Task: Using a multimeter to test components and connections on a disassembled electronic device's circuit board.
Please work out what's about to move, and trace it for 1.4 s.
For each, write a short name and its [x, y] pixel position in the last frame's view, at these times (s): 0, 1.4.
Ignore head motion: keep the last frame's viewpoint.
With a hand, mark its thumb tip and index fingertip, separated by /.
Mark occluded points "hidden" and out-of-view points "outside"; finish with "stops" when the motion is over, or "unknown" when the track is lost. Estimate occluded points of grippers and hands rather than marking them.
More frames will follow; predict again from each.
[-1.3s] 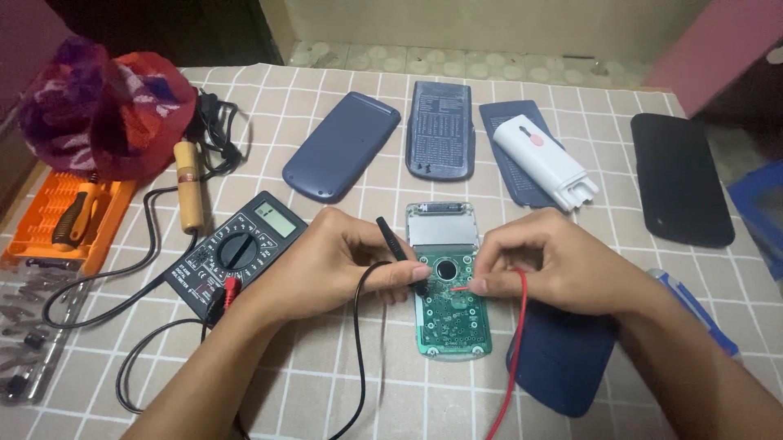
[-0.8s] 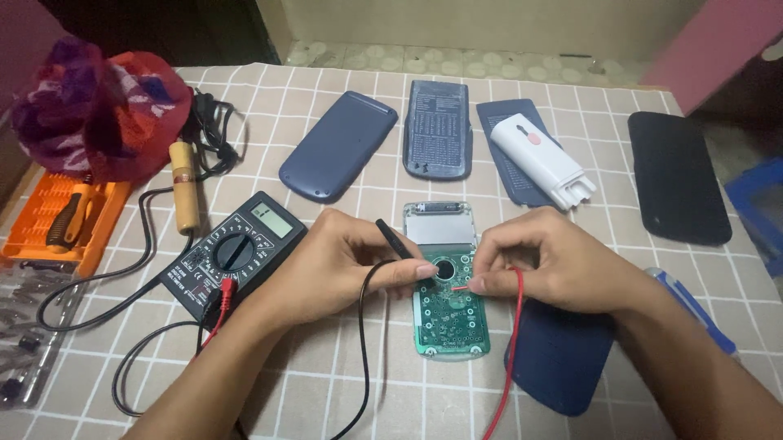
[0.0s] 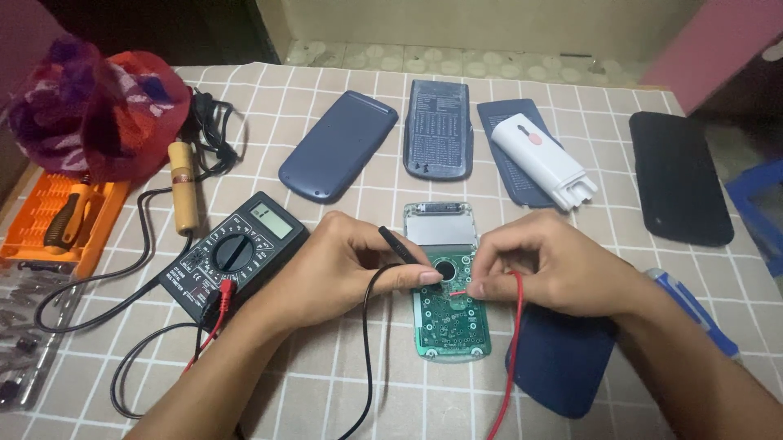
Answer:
black multimeter probe: [406, 254] [442, 264]
red multimeter test lead: [493, 282] [512, 259]
left hand: [434, 282]/[436, 276] [468, 287]/[450, 274]
right hand: [468, 295]/[480, 297] [490, 270]/[500, 272]

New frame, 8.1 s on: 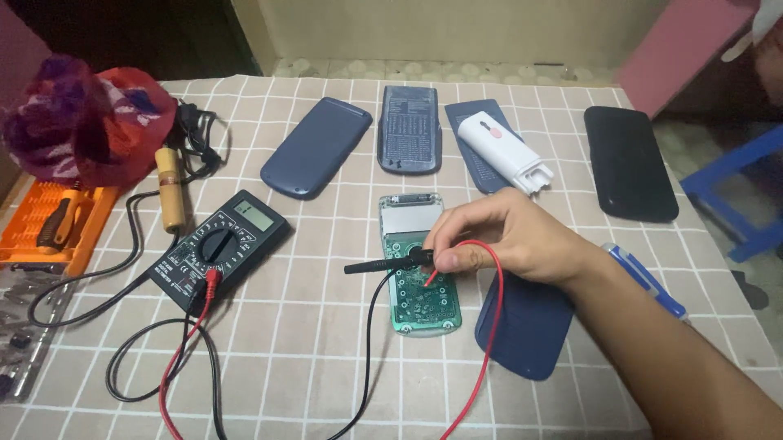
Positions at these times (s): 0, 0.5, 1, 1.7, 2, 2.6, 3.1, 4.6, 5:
black multimeter probe: [398, 263] [397, 265] [397, 262] [393, 231] [394, 183] [386, 187] [383, 184] [378, 175] [388, 185]
red multimeter test lead: [462, 246] [462, 247] [463, 243] [477, 220] [480, 199] [467, 210] [463, 199] [473, 191] [469, 193]
right hand: [438, 264]/[435, 259] [436, 266]/[434, 264] [441, 263]/[442, 264] [448, 232]/[447, 239] [459, 199]/[459, 215] [446, 218]/[439, 226] [448, 204]/[448, 222] [456, 196]/[455, 210] [453, 198]/[456, 216]

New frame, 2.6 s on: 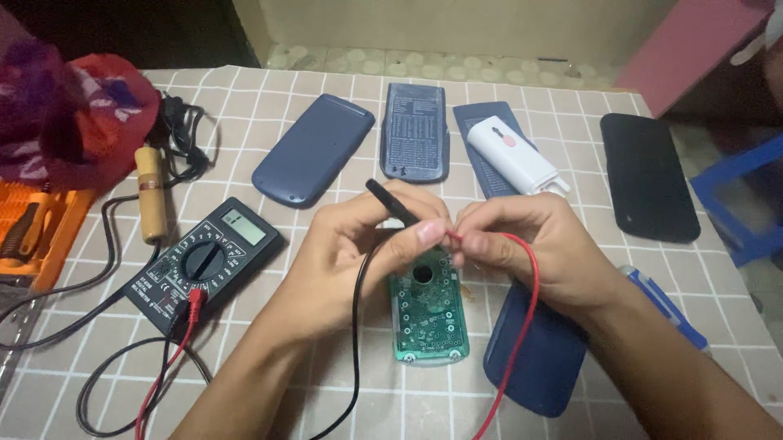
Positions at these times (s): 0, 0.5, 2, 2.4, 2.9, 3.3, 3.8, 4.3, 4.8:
black multimeter probe: [404, 214] [398, 208] [391, 193] [402, 204] [402, 207] [402, 202] [406, 205] [406, 207] [409, 215]
red multimeter test lead: [489, 235] [487, 224] [496, 214] [492, 216] [495, 216] stops
left hand: [434, 229]/[441, 240] [432, 214]/[434, 217] [422, 201]/[434, 196] [433, 221]/[444, 218] [434, 219]/[446, 219] [432, 217]/[446, 218] [434, 217]/[444, 234] [438, 221]/[445, 221] [437, 229]/[439, 223]
right hand: [466, 244]/[456, 251] [469, 229]/[467, 247] [478, 218]/[475, 233] [474, 221]/[476, 241] [477, 220]/[473, 238] [476, 223]/[474, 240] [475, 227]/[475, 247] [476, 226]/[475, 244] [476, 223]/[481, 243]

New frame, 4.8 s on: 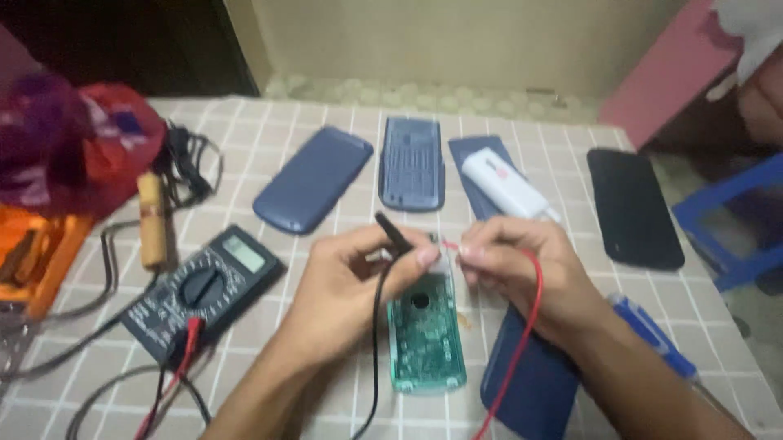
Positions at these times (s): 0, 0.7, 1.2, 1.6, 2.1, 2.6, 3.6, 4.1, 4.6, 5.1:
black multimeter probe: [403, 244] [404, 246] [388, 234] [402, 261] [409, 273] [410, 273] [407, 273] [399, 257] [384, 244] [362, 245]
red multimeter test lead: [487, 251] [486, 247] [506, 258] [485, 274] [485, 273] [486, 274] [487, 279] [487, 265] stops
left hand: [429, 259]/[432, 252] [433, 257]/[439, 259] [418, 243]/[430, 226] [429, 274]/[432, 274] [438, 293]/[442, 277] [439, 293]/[445, 280] [438, 290]/[446, 282] [426, 268]/[430, 267] [412, 252]/[413, 251] [385, 250]/[381, 259]
right hand: [467, 252]/[472, 271] [468, 252]/[468, 265] [485, 261]/[491, 269] [467, 279]/[468, 290] [464, 278]/[468, 287] [467, 280]/[472, 287] [475, 283]/[478, 293] [470, 267]/[472, 278] stops

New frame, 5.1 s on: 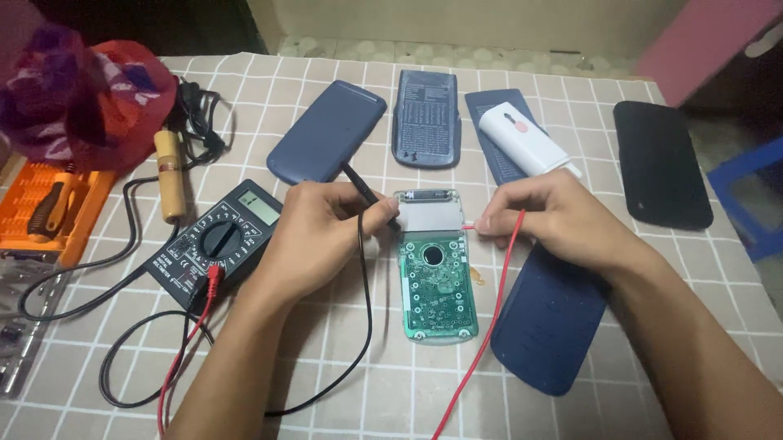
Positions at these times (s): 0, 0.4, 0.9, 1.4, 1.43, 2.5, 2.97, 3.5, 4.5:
right hand: [479, 226]/[481, 235] [478, 225]/[483, 235] [476, 225]/[480, 232] [478, 224]/[478, 231] [478, 223]/[478, 230] [479, 228]/[476, 230] [472, 236]/[475, 233] [475, 247]/[480, 243] [477, 231]/[483, 247]

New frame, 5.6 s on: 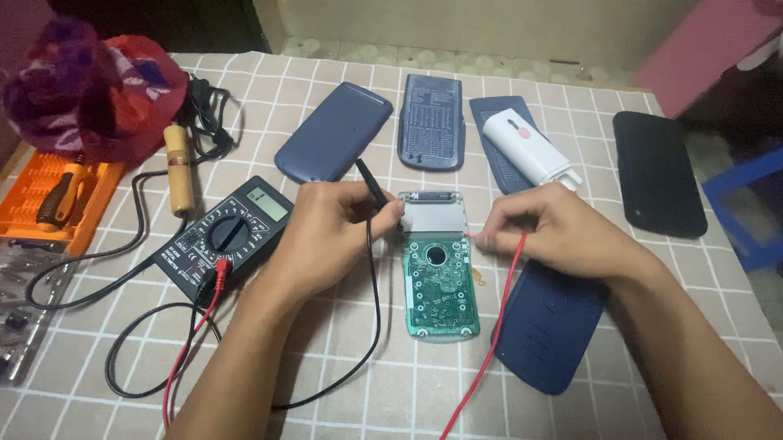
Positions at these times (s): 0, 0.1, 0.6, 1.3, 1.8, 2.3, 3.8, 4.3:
black multimeter probe: [378, 193] [378, 194] [384, 199] [397, 196] [393, 195] stops
left hand: [390, 205]/[388, 211] [392, 205]/[391, 209] [408, 206]/[406, 212] [415, 205]/[404, 227] stops

